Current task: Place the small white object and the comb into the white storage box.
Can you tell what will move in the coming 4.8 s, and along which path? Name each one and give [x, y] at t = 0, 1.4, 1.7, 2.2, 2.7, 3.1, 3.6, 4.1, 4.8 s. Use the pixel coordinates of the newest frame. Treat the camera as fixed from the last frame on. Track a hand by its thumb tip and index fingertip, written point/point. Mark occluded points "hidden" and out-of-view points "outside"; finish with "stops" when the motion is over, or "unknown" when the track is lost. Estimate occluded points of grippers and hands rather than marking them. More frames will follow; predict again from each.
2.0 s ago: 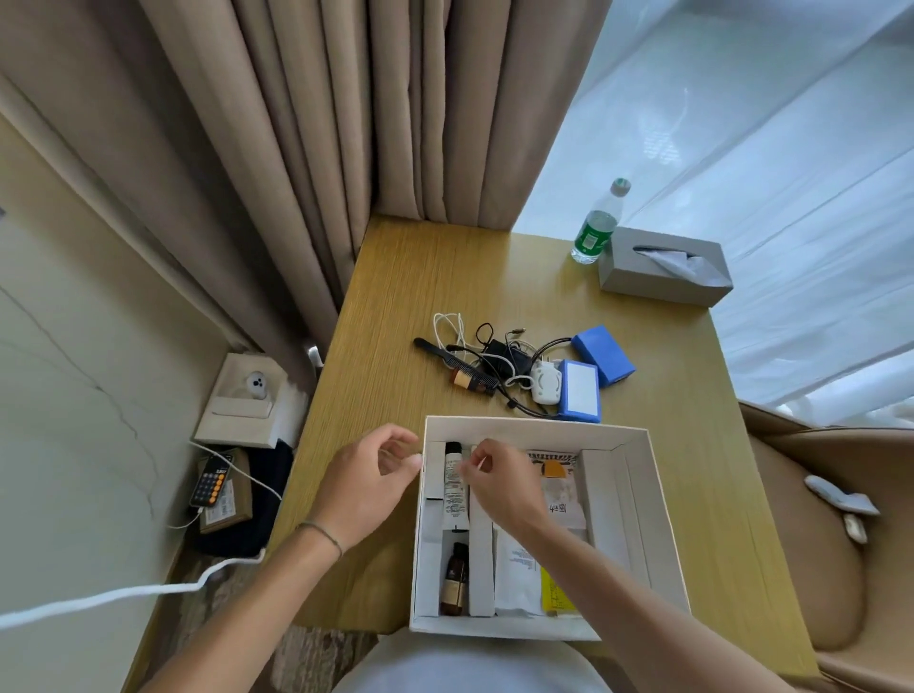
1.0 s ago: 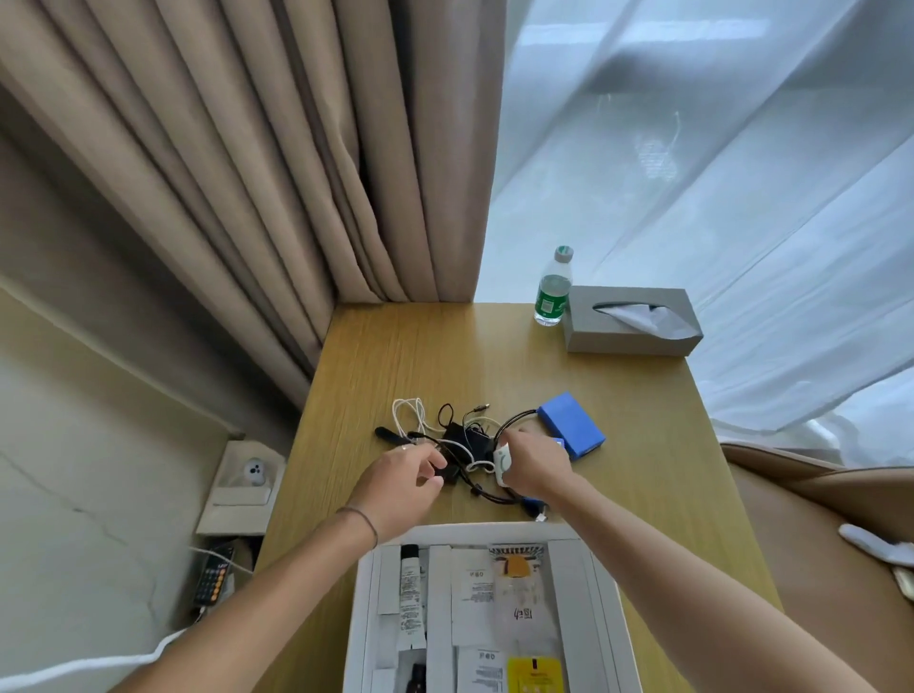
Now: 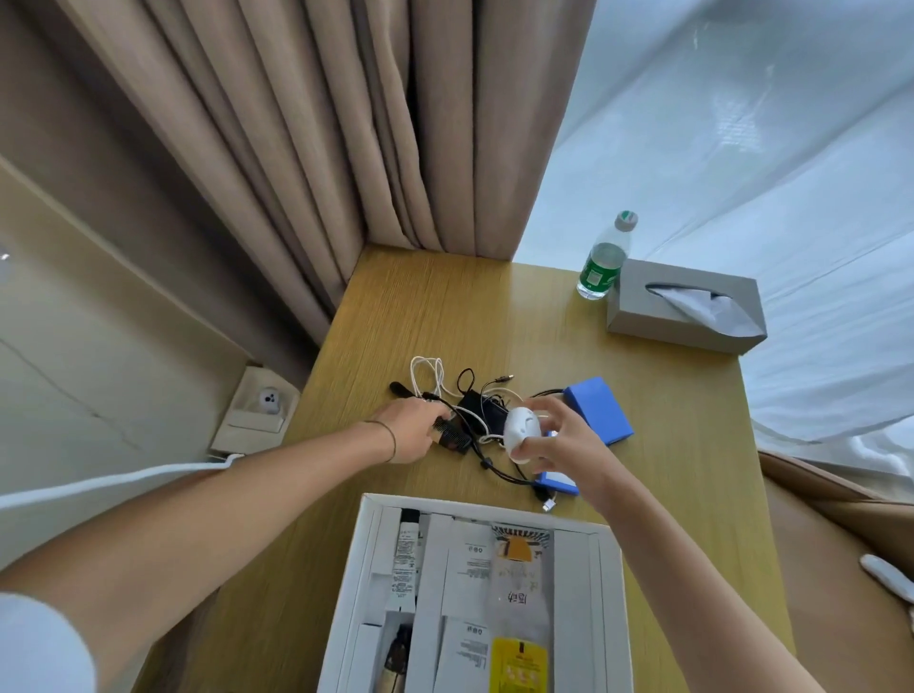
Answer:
small white plastic device: [521, 433] [448, 579] [422, 639] [401, 664] stops
black comb: [440, 424] [398, 430] [371, 457] [369, 519] [457, 595] [470, 625] [483, 628] [479, 613] [479, 613]
left hand: [427, 430]/[450, 412] [396, 411]/[379, 427] [366, 434]/[346, 457] [360, 483]/[350, 503] [452, 556]/[450, 566] [464, 599]/[468, 551] [483, 595]/[478, 552] [490, 537]/[503, 514] [437, 433]/[460, 433]
right hand: [512, 455]/[515, 412] [414, 613]/[416, 554] [396, 663]/[405, 622] [394, 673]/[393, 621] [506, 624]/[490, 609] [525, 633]/[509, 622] [525, 636]/[513, 626] [527, 551]/[516, 547] [535, 454]/[517, 447]

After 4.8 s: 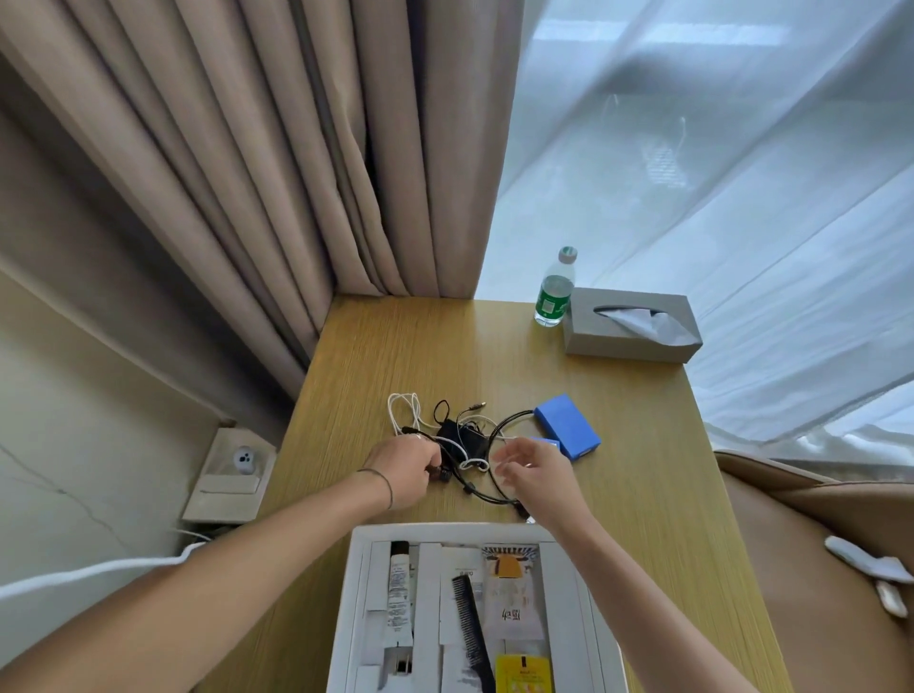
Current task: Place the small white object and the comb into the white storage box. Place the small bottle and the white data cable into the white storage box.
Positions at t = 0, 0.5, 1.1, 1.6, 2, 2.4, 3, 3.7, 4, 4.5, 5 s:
small brown bottle: [432, 470] [437, 470] [360, 432] [329, 463] [333, 485] [421, 597] [462, 655] [470, 664] stops
white data cable: [424, 427] [424, 427] [424, 427] [408, 427] [403, 415] [421, 420] [455, 424] [429, 399] [373, 360] [384, 419] [330, 393]
left hand: [418, 462]/[439, 460] [427, 472]/[429, 459] [357, 427]/[371, 420] [338, 456]/[340, 448] [349, 477]/[346, 467] [439, 596]/[433, 571] [472, 600]/[475, 593] [442, 345]/[444, 394] [362, 285]/[347, 343] [412, 449]/[390, 441] [329, 358]/[326, 416]
right hand: [510, 467]/[492, 463] [510, 467]/[497, 464] [421, 413]/[409, 414] [414, 404]/[414, 389] [406, 389]/[404, 393] [439, 399]/[437, 398] [479, 394]/[481, 393] [458, 336]/[453, 291] [392, 438]/[388, 441] [405, 421]/[402, 453] [373, 408]/[370, 446]

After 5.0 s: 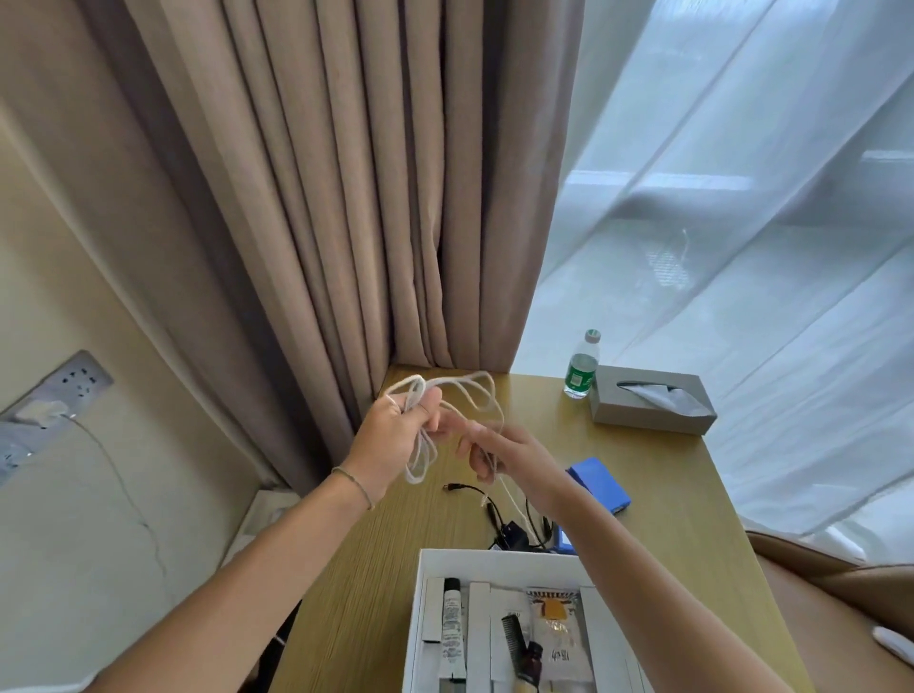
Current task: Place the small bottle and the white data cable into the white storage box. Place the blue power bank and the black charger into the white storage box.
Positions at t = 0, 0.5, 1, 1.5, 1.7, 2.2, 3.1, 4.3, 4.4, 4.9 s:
white data cable: [433, 416] [377, 396] [458, 453] [441, 457] [481, 484] [482, 511] [542, 644] [536, 680] stops
left hand: [437, 388]/[433, 429] [376, 383]/[388, 373] [466, 480]/[487, 435] [456, 453]/[471, 488] [493, 498]/[493, 521] [506, 522]/[459, 535] [553, 660]/[531, 681] [552, 619]/[560, 622] [554, 591]/[567, 595] [562, 514]/[575, 514]
right hand: [464, 427]/[459, 458] [482, 471]/[488, 501] [460, 496]/[468, 522] [483, 500]/[497, 528] [504, 493]/[513, 521] [538, 463]/[548, 495] [576, 608]/[554, 622] [578, 578]/[558, 566] [590, 561]/[565, 549] [633, 503]/[609, 493]

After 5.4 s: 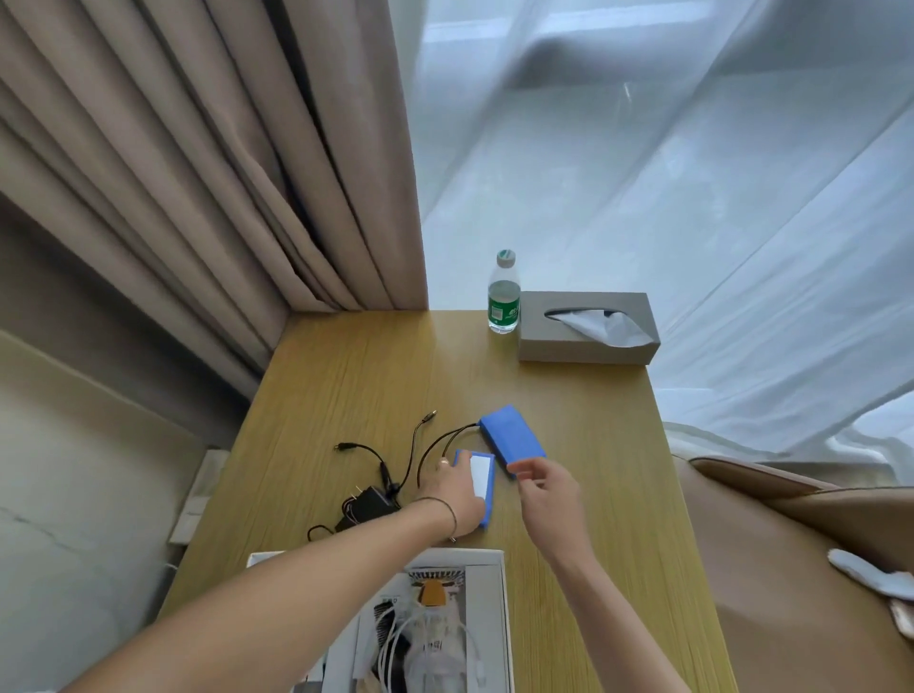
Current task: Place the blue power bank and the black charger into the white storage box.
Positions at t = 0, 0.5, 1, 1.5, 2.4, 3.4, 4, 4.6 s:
blue power bank with white label: [478, 483] [475, 474] [431, 445] [366, 415] [335, 542] [399, 602] stops
left hand: [475, 497]/[468, 454] [496, 508]/[470, 445] [431, 431]/[434, 446] [327, 380]/[377, 397] [215, 560]/[287, 582] [378, 598]/[386, 596] [379, 592]/[373, 606] [264, 590]/[285, 600]
right hand: [526, 475]/[507, 467] [540, 501]/[521, 487] [492, 484]/[470, 471] [392, 438]/[391, 412] [339, 543]/[343, 559] outside outside [328, 657]/[322, 685]

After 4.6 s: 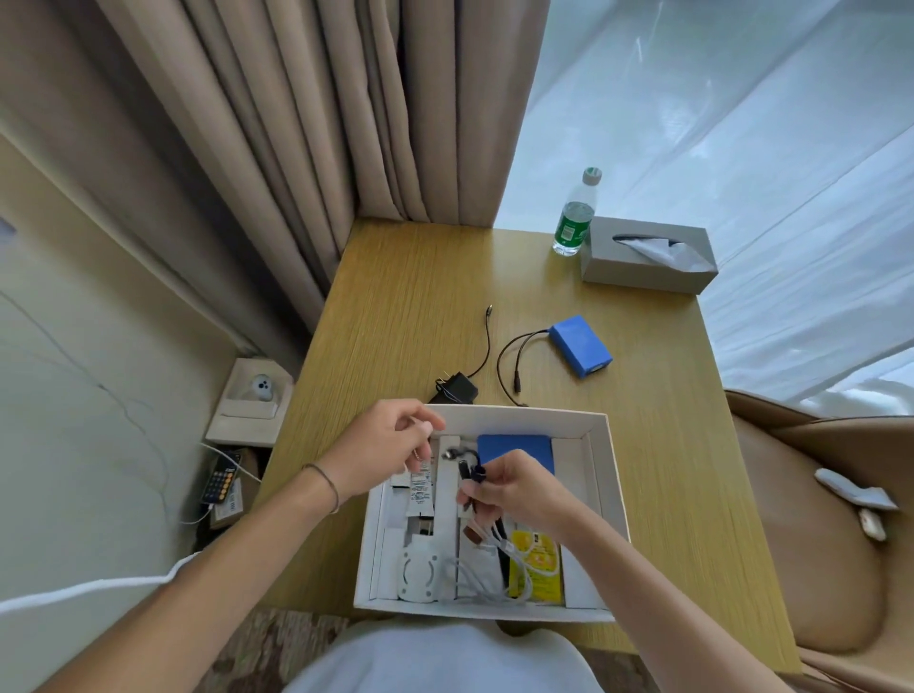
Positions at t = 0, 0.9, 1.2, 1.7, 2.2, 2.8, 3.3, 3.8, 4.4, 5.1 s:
plain blue power bank: [580, 346] [580, 346] [580, 346] [580, 346] [580, 346] [581, 349] [598, 347] [582, 314] [558, 379] [556, 483]
left hand: [425, 420]/[443, 429] [415, 481]/[442, 461] [427, 490]/[450, 486] [487, 414]/[505, 412] [566, 353]/[575, 344] [574, 362]/[614, 337] [593, 350]/[618, 329] [576, 344]/[612, 298] [501, 368]/[554, 329] [496, 326]/[476, 344]
right hand: [463, 484]/[461, 504] [445, 497]/[450, 511] [459, 502]/[451, 509] [533, 410]/[518, 413] [623, 360]/[614, 344] [648, 388]/[640, 372] [656, 388]/[648, 373] [637, 315]/[622, 313] [583, 317]/[561, 329] [593, 458]/[566, 405]

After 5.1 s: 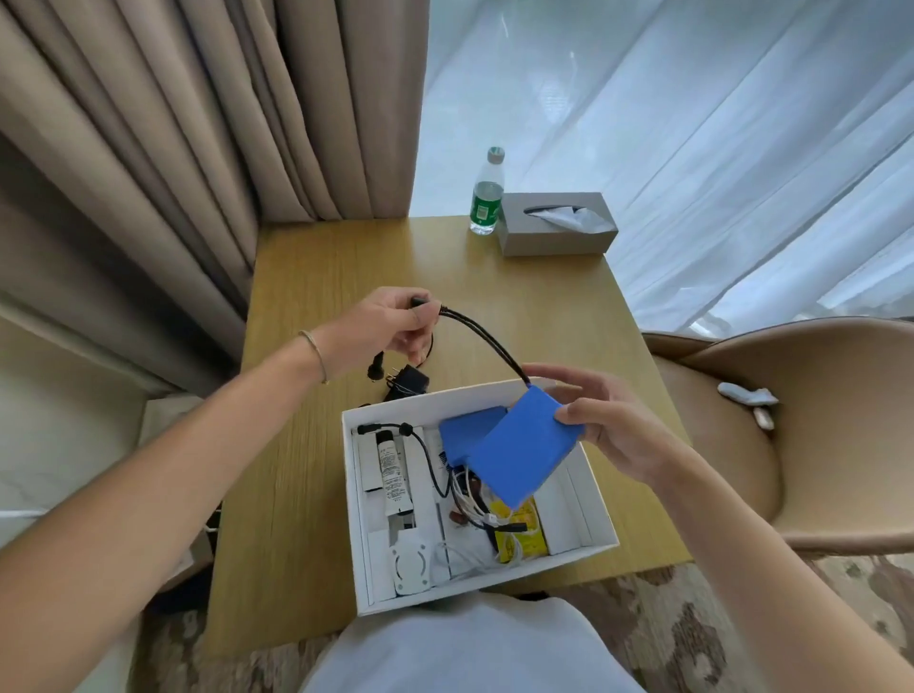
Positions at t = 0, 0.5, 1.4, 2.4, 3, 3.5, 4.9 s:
plain blue power bank: [524, 446] [499, 510] [500, 539] [496, 526] stops
black charger with cord: [408, 383] [408, 383] [408, 383] [408, 383] [418, 380] [433, 328] [376, 361]
left hand: [444, 310]/[428, 331] [453, 371]/[452, 401] [464, 442]/[481, 445] [401, 357]/[410, 350] [429, 390]/[405, 370] [451, 331]/[436, 314] [401, 390]/[371, 326]
right hand: [554, 414]/[521, 372] [528, 501]/[500, 475] [526, 520]/[540, 512] [479, 351]/[464, 344] [487, 341]/[469, 341] [500, 311]/[478, 303] [440, 370]/[427, 379]

